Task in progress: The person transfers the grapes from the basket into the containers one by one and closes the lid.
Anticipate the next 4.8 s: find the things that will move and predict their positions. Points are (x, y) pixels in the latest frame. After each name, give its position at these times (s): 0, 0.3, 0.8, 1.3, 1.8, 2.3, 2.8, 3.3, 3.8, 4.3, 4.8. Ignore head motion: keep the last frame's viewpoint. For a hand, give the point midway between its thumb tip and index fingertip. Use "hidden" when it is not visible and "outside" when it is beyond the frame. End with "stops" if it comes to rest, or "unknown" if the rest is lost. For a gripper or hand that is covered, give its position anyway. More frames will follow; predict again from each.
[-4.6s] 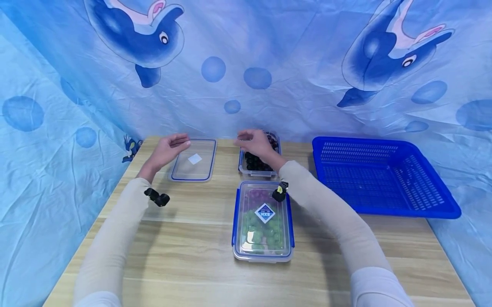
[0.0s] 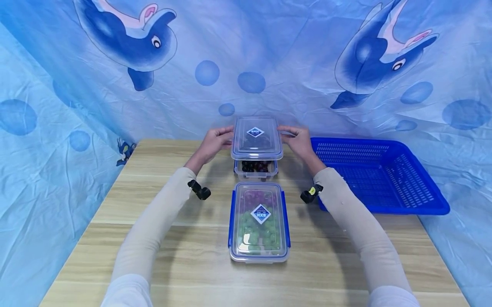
clear plastic lid with blue seal: (256, 136) (257, 138) (258, 144) (257, 148) stops
left hand: (229, 130) (232, 134) (235, 143) (235, 146) (237, 151) stops
right hand: (275, 131) (276, 131) (272, 139) (270, 144) (270, 146) (269, 151) (270, 146) (270, 153) stops

